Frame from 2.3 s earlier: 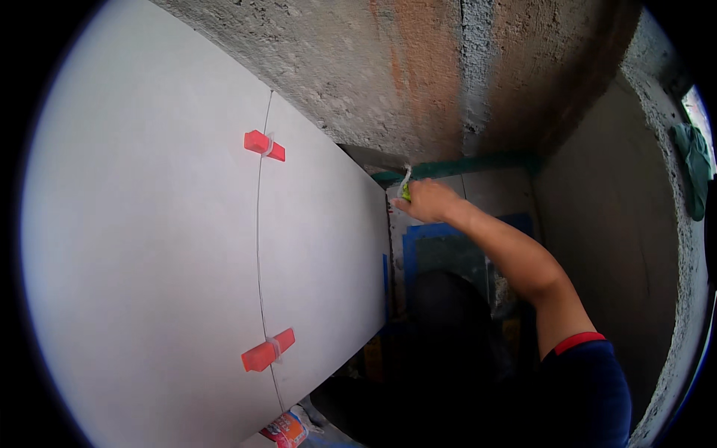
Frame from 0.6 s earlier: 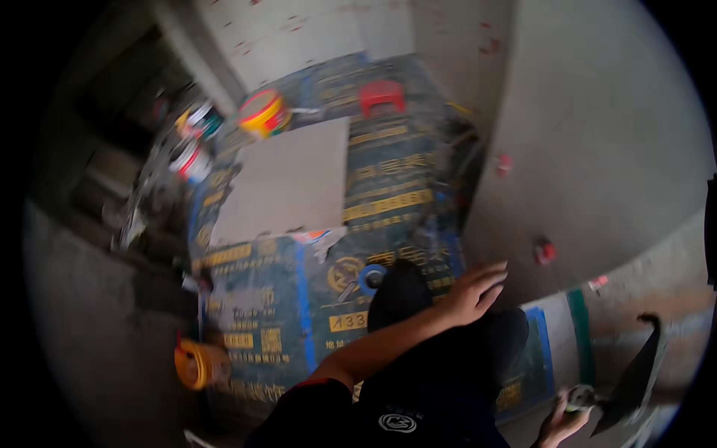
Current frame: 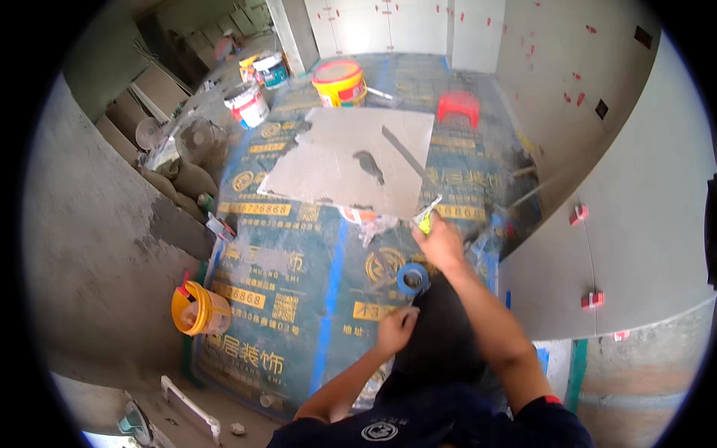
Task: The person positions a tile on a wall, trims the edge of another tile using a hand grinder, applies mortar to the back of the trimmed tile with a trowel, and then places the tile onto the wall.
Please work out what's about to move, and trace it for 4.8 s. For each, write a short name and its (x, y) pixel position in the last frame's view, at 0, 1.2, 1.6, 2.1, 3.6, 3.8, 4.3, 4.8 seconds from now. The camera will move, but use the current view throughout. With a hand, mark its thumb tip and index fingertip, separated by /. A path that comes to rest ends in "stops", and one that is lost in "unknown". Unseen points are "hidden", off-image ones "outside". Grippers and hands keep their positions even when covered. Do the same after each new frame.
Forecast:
steel trowel with green handle: (419, 179) (609, 343) (583, 351) (569, 349) (564, 349) (565, 347) (577, 387) (600, 411)
left hand: (418, 314)/(420, 309) (644, 275)/(662, 233) (557, 201)/(571, 178) (579, 212)/(587, 178) (592, 239)/(612, 212) (589, 241)/(609, 218) (625, 270)/(620, 218) (584, 311)/(597, 292)
right hand: (416, 228)/(432, 223) (591, 355)/(588, 359) (568, 360)/(566, 363) (554, 360)/(554, 363) (552, 350)/(550, 356) (553, 344)/(549, 353) (559, 397)/(561, 405) (550, 397)/(563, 398)

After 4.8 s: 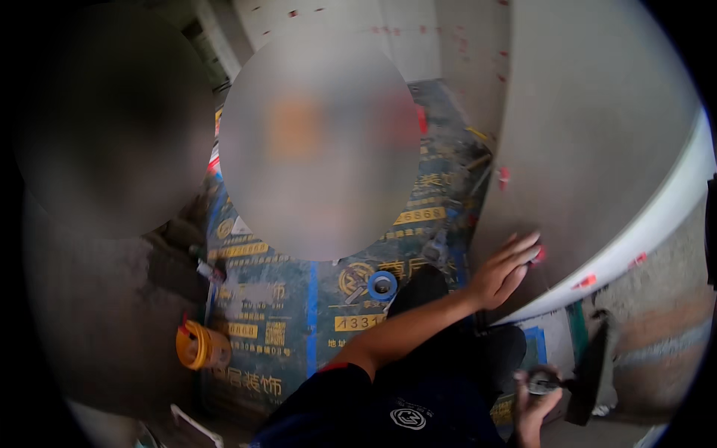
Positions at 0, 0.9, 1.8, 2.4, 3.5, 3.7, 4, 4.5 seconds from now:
steel trowel with green handle: (585, 375) (552, 347) (571, 321) (568, 321) (590, 340) (607, 321) (627, 276) (640, 250)
left hand: (520, 272)/(532, 249) (474, 280)/(479, 263) (560, 239)/(552, 197) (573, 246)/(565, 205) (553, 234)/(529, 203) (567, 248)/(543, 205) (576, 254)/(555, 202) (587, 268)/(570, 207)
right hand: (516, 372)/(531, 370) (503, 349)/(510, 352) (549, 338)/(550, 339) (546, 339)/(546, 340) (562, 345)/(567, 348) (580, 327)/(584, 330) (598, 295)/(600, 295) (613, 272)/(613, 272)

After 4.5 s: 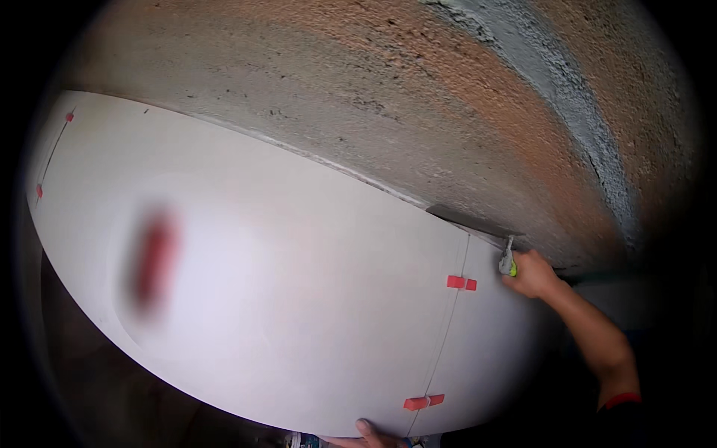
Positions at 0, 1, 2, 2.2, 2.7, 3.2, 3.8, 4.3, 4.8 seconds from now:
steel trowel with green handle: (484, 230) (456, 183) (372, 446) (381, 443) outside outside outside outside hidden
left hand: (366, 426)/(312, 424) (372, 423)/(318, 415) outside outside outside outside outside outside outside
right hand: (504, 277)/(511, 267) (481, 252)/(495, 236) (369, 445)/(388, 447) (384, 441)/(398, 443) outside (436, 447)/outside outside outside outside

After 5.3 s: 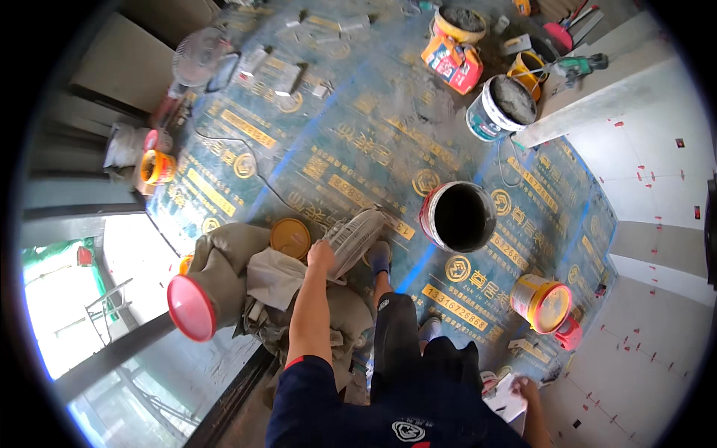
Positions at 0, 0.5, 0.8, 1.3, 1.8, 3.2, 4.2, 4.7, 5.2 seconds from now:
dusty floor fan with round grille: (353, 241) (353, 249) (353, 243) (362, 226) (395, 205) hidden hidden hidden hidden
green electric mortar mixer: (574, 68) (574, 68) (574, 68) (574, 68) (574, 68) (532, 49) (570, 18) (556, 22) (559, 40)
left hand: (329, 253)/(328, 245) (331, 243)/(329, 230) (331, 235)/(334, 232) (344, 220)/(343, 213) (425, 215)/(423, 219) (515, 33)/(508, 39) (587, 6)/(586, 12) (568, 26)/(578, 33) (568, 45)/(568, 50)
right hand: (519, 377)/(515, 382) (494, 394)/(489, 398) (484, 385)/(479, 390) (502, 368)/(498, 372) (564, 268)/(561, 272) (511, 69)/(516, 77) (494, 88)/(502, 106) (450, 106)/(466, 131) (506, 90)/(516, 102)

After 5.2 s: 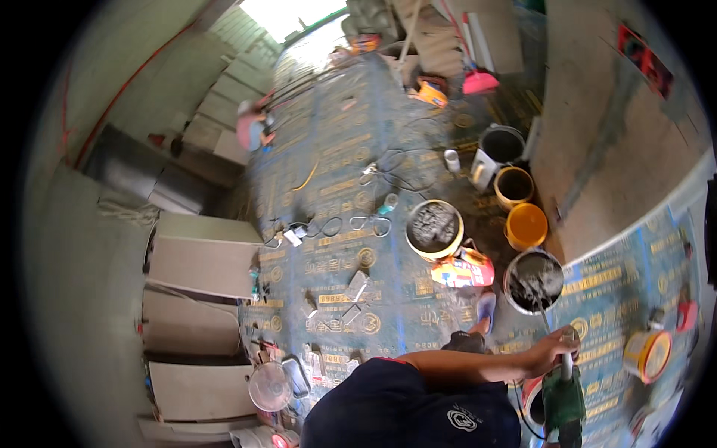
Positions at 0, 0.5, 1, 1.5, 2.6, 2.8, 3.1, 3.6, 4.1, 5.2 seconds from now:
green electric mortar mixer: (562, 394) (577, 348) (589, 306) (587, 291) (563, 334) (564, 336) (557, 339) (553, 330) (550, 325) (555, 337)
left hand: (575, 341)/(576, 341) (572, 307)/(557, 307) (562, 302)/(544, 302) (555, 284)/(538, 295) (525, 352)/(519, 352) (535, 365)/(528, 364) (537, 363)/(531, 353) (538, 354)/(529, 355) (540, 350)/(529, 347) (533, 356)/(521, 352)
right hand: (538, 391)/(550, 377) (563, 347)/(570, 332) (582, 379)/(589, 363) (591, 352)/(596, 342) (584, 330)/(582, 325) (589, 330)/(586, 324) (582, 312)/(584, 312) (572, 309)/(573, 308) (574, 301)/(571, 298) (582, 327)/(582, 323)

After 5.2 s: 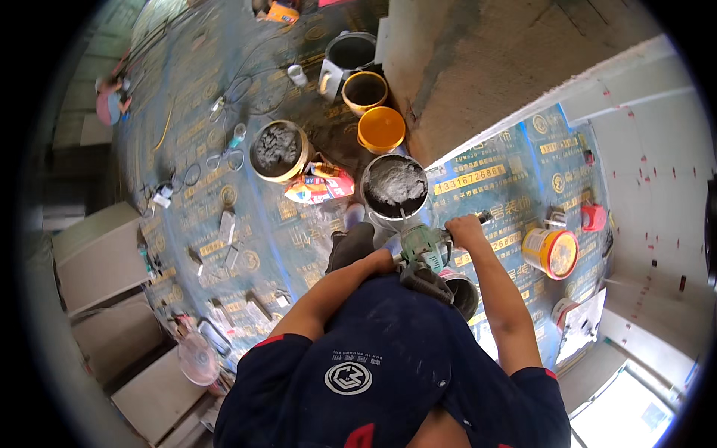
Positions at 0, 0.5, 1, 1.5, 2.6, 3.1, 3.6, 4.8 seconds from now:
green electric mortar mixer: (422, 248) (406, 253) (395, 252) (396, 247) (392, 252) (391, 250) (388, 252) (359, 262)
left hand: (403, 268)/(390, 265) (379, 269)/(369, 261) (359, 260)/(366, 254) (363, 260)/(362, 252) (360, 261)/(357, 255) (358, 258)/(354, 251) (355, 257)/(348, 250) (327, 253)/(341, 244)
right hand: (454, 235)/(453, 231) (444, 247)/(443, 243) (431, 256)/(431, 250) (433, 242)/(432, 241) (430, 249)/(429, 248) (429, 250)/(427, 247) (423, 257)/(423, 254) (394, 260)/(396, 262)

